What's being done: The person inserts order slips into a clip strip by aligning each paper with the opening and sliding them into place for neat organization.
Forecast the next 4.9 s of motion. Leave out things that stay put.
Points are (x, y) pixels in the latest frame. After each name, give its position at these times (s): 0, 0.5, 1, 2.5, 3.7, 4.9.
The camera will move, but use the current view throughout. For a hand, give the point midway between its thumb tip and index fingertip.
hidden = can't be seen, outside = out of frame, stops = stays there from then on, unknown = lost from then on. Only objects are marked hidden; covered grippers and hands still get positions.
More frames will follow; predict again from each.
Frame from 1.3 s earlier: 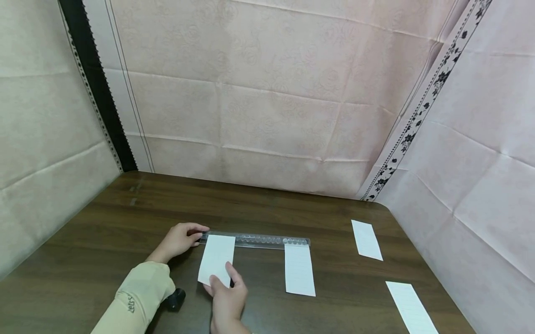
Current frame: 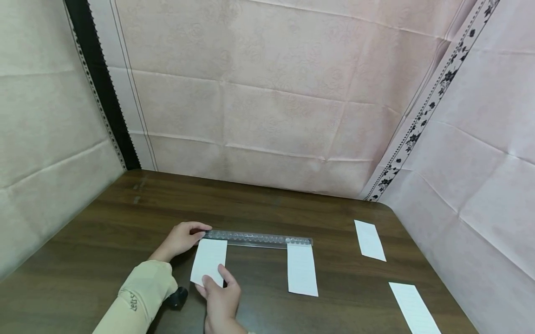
white paper order slip: (209, 262) (208, 260) (210, 256) (216, 256) (222, 256) (229, 257)
right hand: (208, 272) (207, 269) (209, 267) (214, 265) (221, 266) (229, 267)

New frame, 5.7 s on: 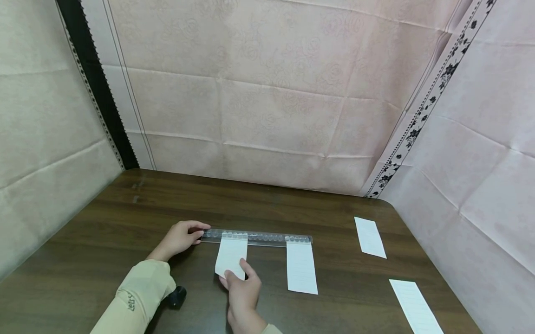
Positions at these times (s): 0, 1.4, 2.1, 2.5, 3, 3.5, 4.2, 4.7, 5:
white paper order slip: (232, 256) (239, 256) (243, 256) (244, 256) (247, 256) (250, 257) (252, 256) stops
right hand: (231, 267) (238, 267) (242, 267) (243, 267) (246, 267) (250, 267) (252, 268) stops

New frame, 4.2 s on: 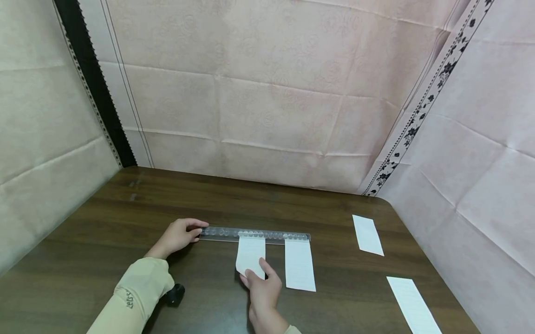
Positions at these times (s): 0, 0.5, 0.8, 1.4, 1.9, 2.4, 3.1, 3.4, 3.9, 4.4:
white paper order slip: (251, 254) (254, 254) (255, 254) (259, 255) (261, 255) (263, 255) (266, 255) stops
right hand: (251, 266) (253, 266) (255, 266) (258, 266) (261, 266) (264, 267) (266, 267) stops

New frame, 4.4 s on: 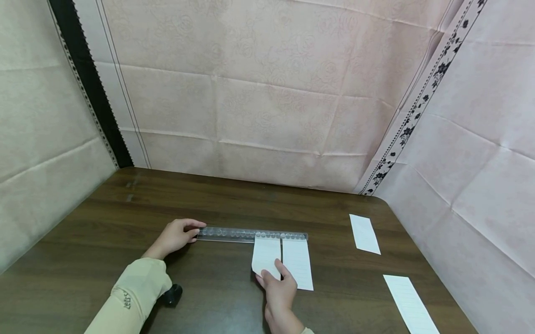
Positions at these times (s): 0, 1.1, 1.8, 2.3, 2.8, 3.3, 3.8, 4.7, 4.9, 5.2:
right hand: (267, 267) (283, 264) (295, 265) (306, 262) (307, 263) (313, 263) (318, 262) (330, 262) (331, 262) (336, 261)

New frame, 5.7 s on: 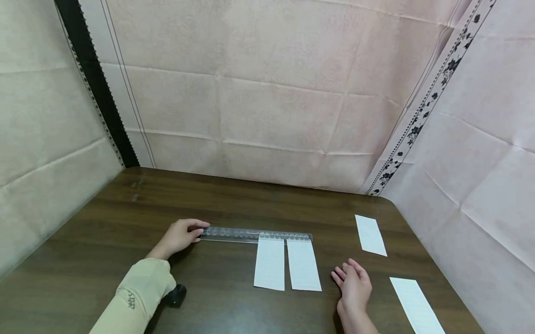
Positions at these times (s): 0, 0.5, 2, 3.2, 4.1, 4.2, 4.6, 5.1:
right hand: (346, 261) (351, 260) (364, 256) (373, 254) (379, 251) (380, 250) (387, 247) (388, 242)

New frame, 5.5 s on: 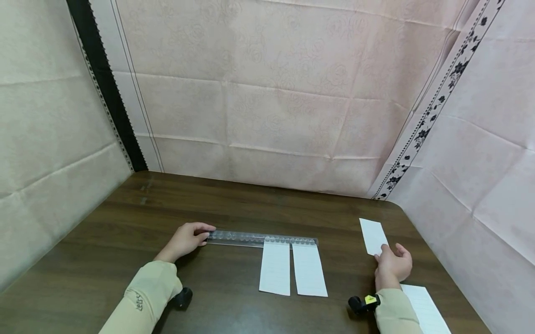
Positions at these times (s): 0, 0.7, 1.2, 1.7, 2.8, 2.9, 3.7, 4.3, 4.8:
white paper order slip: (374, 238) (373, 238) (373, 238) (369, 238) (370, 237) (370, 237) (365, 234) (358, 230) (352, 228)
right hand: (387, 246) (379, 249) (379, 248) (378, 249) (371, 250) (371, 250) (366, 247) (360, 245) (354, 242)

